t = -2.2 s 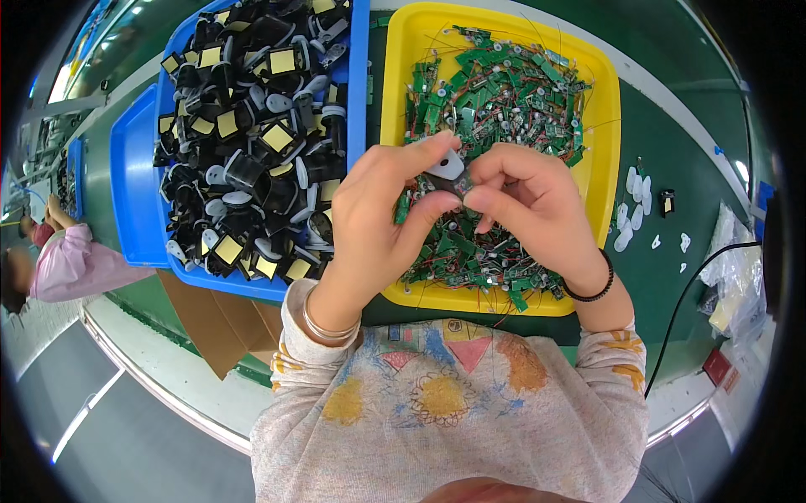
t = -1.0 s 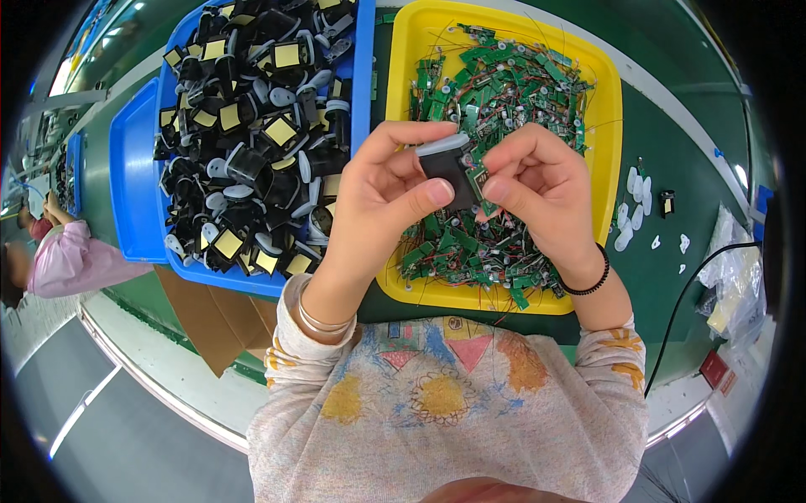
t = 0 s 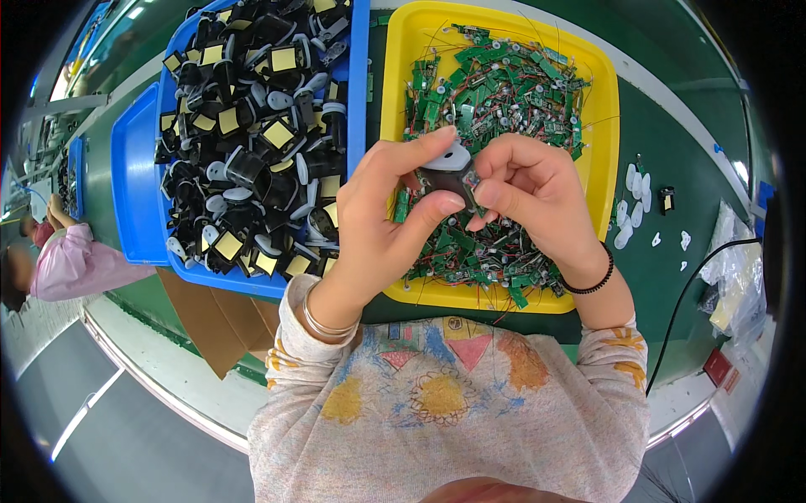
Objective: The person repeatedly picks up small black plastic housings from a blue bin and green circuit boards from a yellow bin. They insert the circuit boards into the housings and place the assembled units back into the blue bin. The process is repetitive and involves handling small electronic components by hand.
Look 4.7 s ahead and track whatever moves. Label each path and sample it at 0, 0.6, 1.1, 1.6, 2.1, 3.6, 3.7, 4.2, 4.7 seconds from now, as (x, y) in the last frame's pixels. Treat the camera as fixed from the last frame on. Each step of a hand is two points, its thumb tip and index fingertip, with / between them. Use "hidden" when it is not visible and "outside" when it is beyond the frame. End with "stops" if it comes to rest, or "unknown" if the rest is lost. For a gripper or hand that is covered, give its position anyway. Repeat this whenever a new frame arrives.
black plastic housing with grey cap: (448, 171) (448, 159) (438, 152) outside outside hidden hidden hidden hidden
green circuit board with wires: (474, 191) (450, 187) (465, 181) hidden hidden hidden hidden hidden hidden
black plastic housing with grey cap: hidden hidden hidden hidden hidden (420, 144) (453, 165) (432, 200) (417, 225)
green circuit board with wires: hidden hidden hidden hidden hidden (503, 173) (520, 165) (535, 119) (530, 132)
left hand: (457, 199)/(439, 137) (439, 192)/(443, 132) (432, 183)/(440, 133) (313, 107)/(300, 85) (301, 129)/(300, 101) (383, 136)/(383, 107) (415, 163)/(426, 129) (459, 259)/(454, 214) (410, 259)/(411, 213)
right hand: (477, 188)/(473, 178) (462, 197)/(478, 190) (469, 195)/(470, 173) outside (532, 83)/(532, 71) (510, 173)/(496, 168) (530, 165)/(510, 160) (545, 112)/(530, 103) (531, 129)/(523, 116)

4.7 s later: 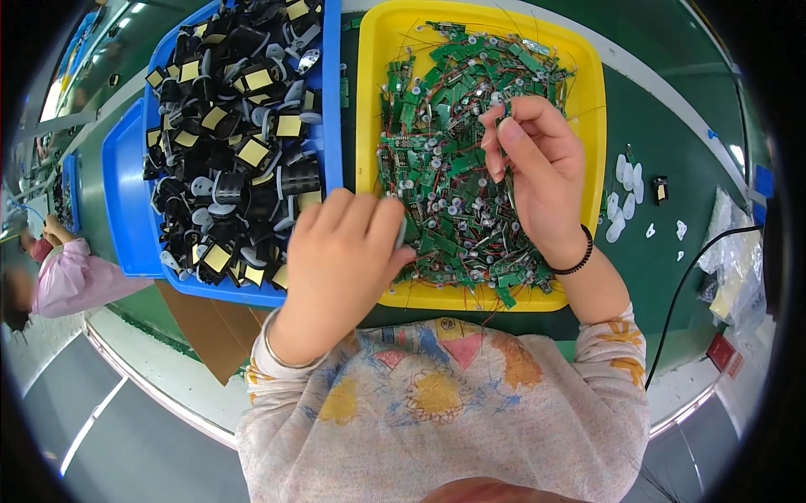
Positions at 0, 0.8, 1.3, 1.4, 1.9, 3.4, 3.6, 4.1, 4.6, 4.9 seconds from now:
black plastic housing with grey cap: (398, 229) (469, 148) (459, 141) (458, 142) (462, 150) (425, 154) (432, 154) (430, 156) (437, 155) (439, 150)
green circuit board with wires: (506, 128) (498, 181) (498, 184) (500, 188) (493, 202) (463, 185) (455, 167) (459, 166) (460, 173) (459, 165)
left hand: (394, 263)/(390, 218) (459, 193)/(459, 148) (454, 198)/(451, 145) (455, 199)/(450, 144) (452, 197)/(448, 160) (444, 197)/(410, 176) (438, 183)/(417, 142) (442, 183)/(416, 116) (449, 186)/(425, 122) (448, 185)/(433, 121)
right hand: (507, 125)/(498, 112) (470, 189)/(476, 176) (470, 181)/(483, 173) (469, 182)/(480, 177) (466, 188)/(479, 184) (451, 188)/(452, 169) (457, 182)/(458, 164) (466, 172)/(465, 153) (466, 178)/(464, 155) (463, 176)/(472, 180)

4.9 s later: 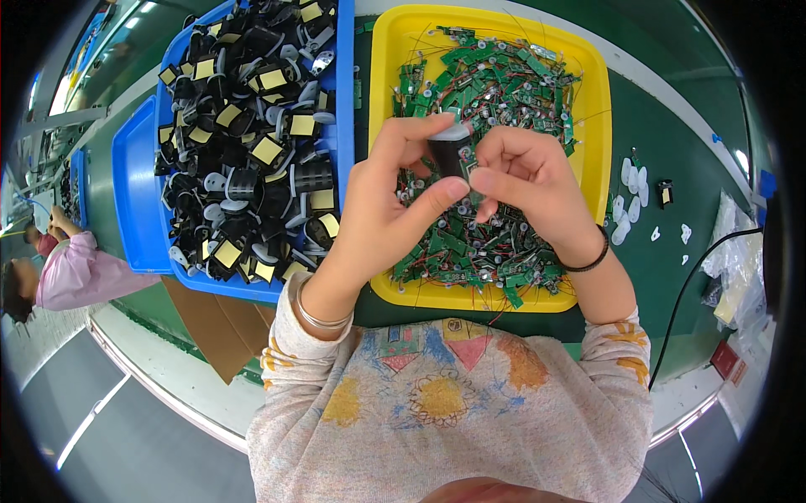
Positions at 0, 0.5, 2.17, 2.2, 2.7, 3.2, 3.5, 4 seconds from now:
green circuit board with wires: (469, 165) (454, 180) hidden hidden hidden hidden hidden hidden
black plastic housing with grey cap: hidden hidden (353, 87) (363, 97) (470, 154) (451, 138) (453, 138) (456, 145)
green circuit board with wires: hidden hidden (459, 108) (466, 99) (493, 167) (488, 181) (494, 182) (492, 189)
left hand: (458, 184)/(444, 122) (438, 182)/(443, 128) (359, 113)/(334, 81) (367, 118)/(345, 86) (458, 190)/(459, 153) (452, 187)/(443, 150) (451, 187)/(443, 150) (452, 191)/(446, 156)
right hand: (472, 176)/(481, 180) (457, 193)/(468, 183) (476, 116)/(482, 104) (479, 113)/(489, 100) (483, 182)/(486, 165) (476, 183)/(488, 176) (477, 182)/(489, 175) (472, 188)/(482, 179)

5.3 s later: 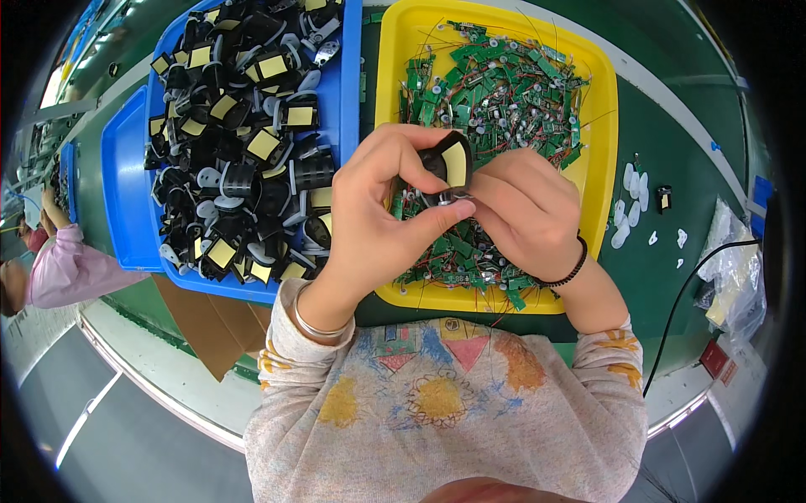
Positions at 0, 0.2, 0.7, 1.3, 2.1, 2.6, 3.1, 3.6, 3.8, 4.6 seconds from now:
black plastic housing with grey cap: (446, 166) (445, 174) (450, 161) (456, 159) (461, 167) (472, 168) (461, 168) (452, 167) (496, 66) outside
green circuit board with wires: (463, 196) (469, 196) (483, 196) (484, 178) (481, 178) (480, 177) (468, 191) (485, 179) hidden hidden
left hand: (468, 210)/(433, 192) (468, 215)/(429, 201) (466, 205)/(442, 174) (464, 188)/(441, 125) (474, 194)/(452, 127) (472, 196)/(459, 130) (445, 196)/(458, 134) (460, 194)/(463, 139) (404, 137)/(373, 93) (379, 132)/(340, 112)
right hand: (474, 199)/(472, 184) (472, 201)/(470, 187) (471, 202)/(472, 183) (489, 187)/(490, 170) (488, 188)/(491, 169) (484, 193)/(484, 187) (470, 205)/(482, 194) (485, 193)/(487, 175) (529, 110)/(535, 95) (523, 125)/(537, 118)

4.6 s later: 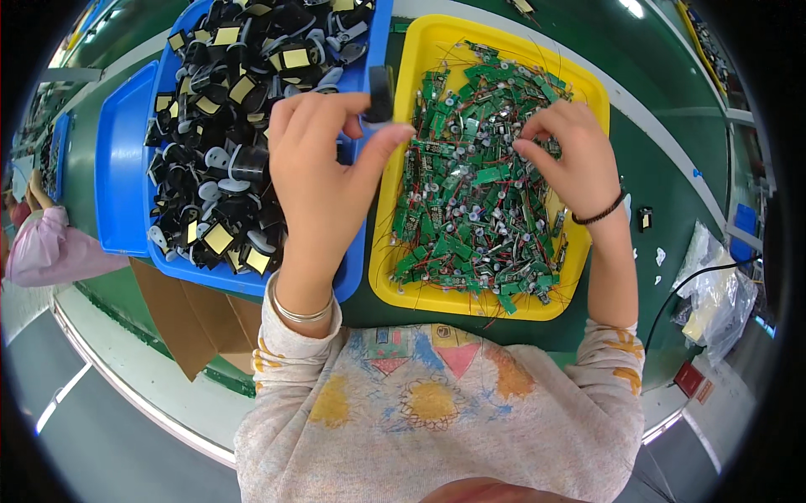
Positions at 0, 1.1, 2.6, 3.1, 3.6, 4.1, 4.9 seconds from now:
black plastic housing with grey cap: (379, 94) (456, 144) (467, 147) (475, 166) (481, 156) (470, 163) (443, 168)
green circuit board with wires: hidden (499, 156) (500, 190) (491, 204) (495, 182) (484, 191) (476, 190)
left hand: (400, 132)/(368, 108) (454, 176)/(445, 148) (459, 183)/(453, 155) (453, 181)/(457, 166) (471, 197)/(467, 163) (457, 196)/(451, 172) (448, 181)/(436, 129)
right hand: (524, 143)/(537, 137) (510, 162)/(503, 142) (483, 193)/(492, 186) (470, 206)/(479, 194) (485, 188)/(487, 178) (479, 195)/(476, 179) (480, 195)/(478, 181)

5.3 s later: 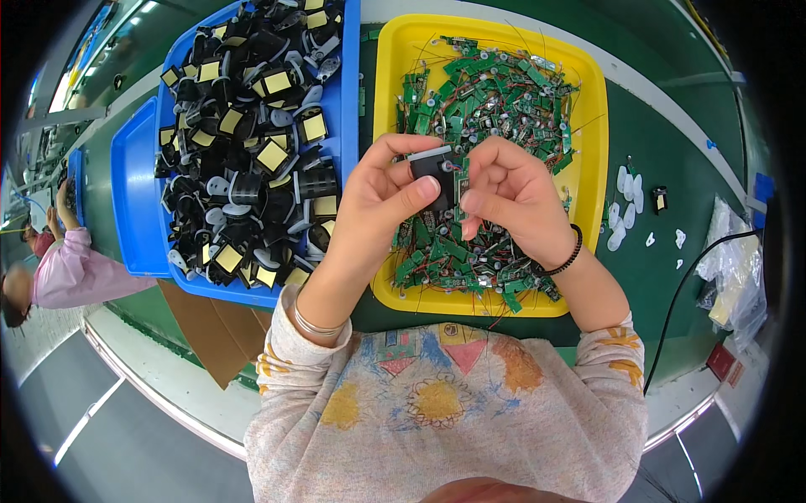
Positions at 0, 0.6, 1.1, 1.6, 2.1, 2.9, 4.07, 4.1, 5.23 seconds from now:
black plastic housing with grey cap: (433, 176) (441, 176) (448, 163) (444, 174) (437, 171) (516, 42) outside outside hidden
green circuit board with wires: (461, 189) (460, 193) (452, 188) (447, 197) (456, 190) hidden hidden hidden hidden
black plastic housing with grey cap: hidden hidden hidden hidden hidden hidden (286, 81) (286, 81) (474, 196)
green circuit board with wires: hidden hidden hidden hidden hidden hidden (441, 160) (442, 159) (488, 164)
left hand: (437, 182)/(433, 142) (449, 197)/(438, 144) (456, 206)/(455, 142) (435, 204)/(451, 150) (440, 199)/(433, 151) (397, 134)/(361, 77) (314, 97)/(308, 74) (314, 97)/(310, 74) (476, 209)/(472, 179)
right hand: (462, 198)/(469, 182) (460, 206)/(465, 192) (457, 206)/(469, 202) (453, 213)/(466, 207) (459, 206)/(464, 190) (538, 77)/(537, 65) (438, 171)/(444, 149) (432, 173)/(439, 152) (486, 173)/(486, 157)

